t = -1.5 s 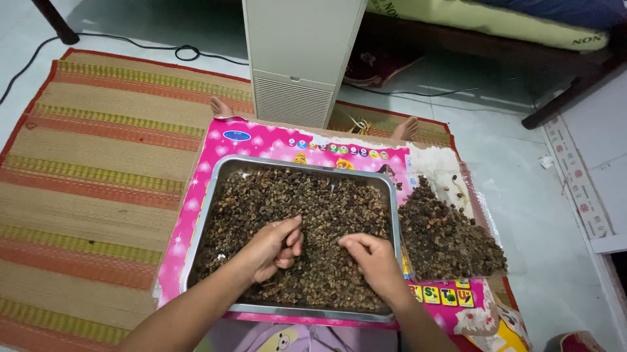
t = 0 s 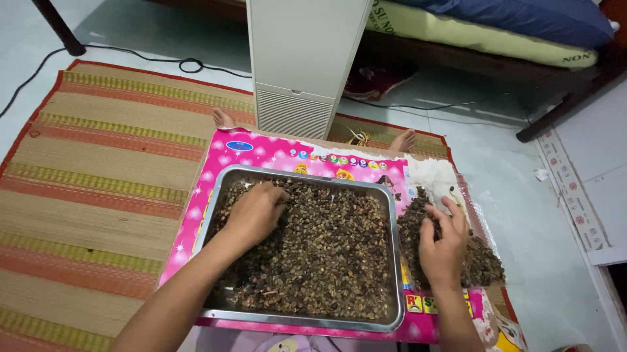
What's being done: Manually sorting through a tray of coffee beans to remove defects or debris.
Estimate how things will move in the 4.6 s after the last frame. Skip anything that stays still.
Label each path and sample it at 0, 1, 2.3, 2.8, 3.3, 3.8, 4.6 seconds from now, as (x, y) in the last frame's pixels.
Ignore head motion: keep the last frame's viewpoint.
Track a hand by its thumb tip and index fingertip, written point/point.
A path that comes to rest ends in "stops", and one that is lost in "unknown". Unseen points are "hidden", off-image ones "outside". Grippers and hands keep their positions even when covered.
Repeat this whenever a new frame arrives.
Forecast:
left hand: (277, 208)/(283, 200) (297, 204)/(307, 190) (282, 195)/(291, 189) (272, 193)/(278, 187) (258, 195)/(257, 197) (274, 211)/(277, 210) (268, 178)/(276, 173)
right hand: (425, 218)/(423, 207) (347, 198)/(346, 182) (343, 186)/(334, 178) (296, 199)/(297, 196) (304, 188)/(296, 185) (317, 184)/(308, 181) (320, 187)/(313, 183)

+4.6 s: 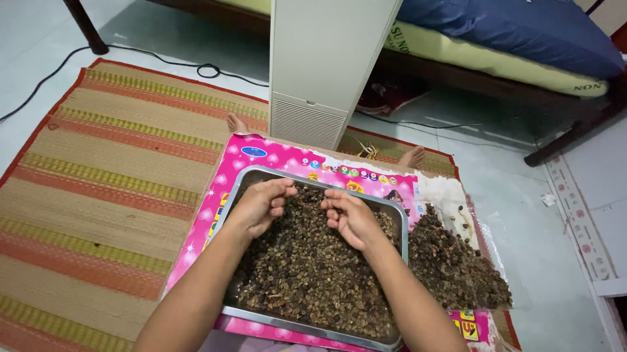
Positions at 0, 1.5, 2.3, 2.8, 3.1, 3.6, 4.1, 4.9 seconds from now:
left hand: (283, 186)/(291, 182) (293, 199)/(295, 207) (278, 185)/(290, 185) (262, 192)/(266, 196) (250, 256)/(252, 249) (249, 252)/(250, 248) (224, 226)/(226, 252) (256, 253)/(249, 257)
right hand: (333, 198)/(327, 194) (319, 245)/(313, 239) (317, 240)/(311, 234) (327, 219)/(327, 225) (327, 221)/(326, 227) (274, 256)/(272, 249) (297, 219)/(290, 223) (293, 219)/(295, 228)

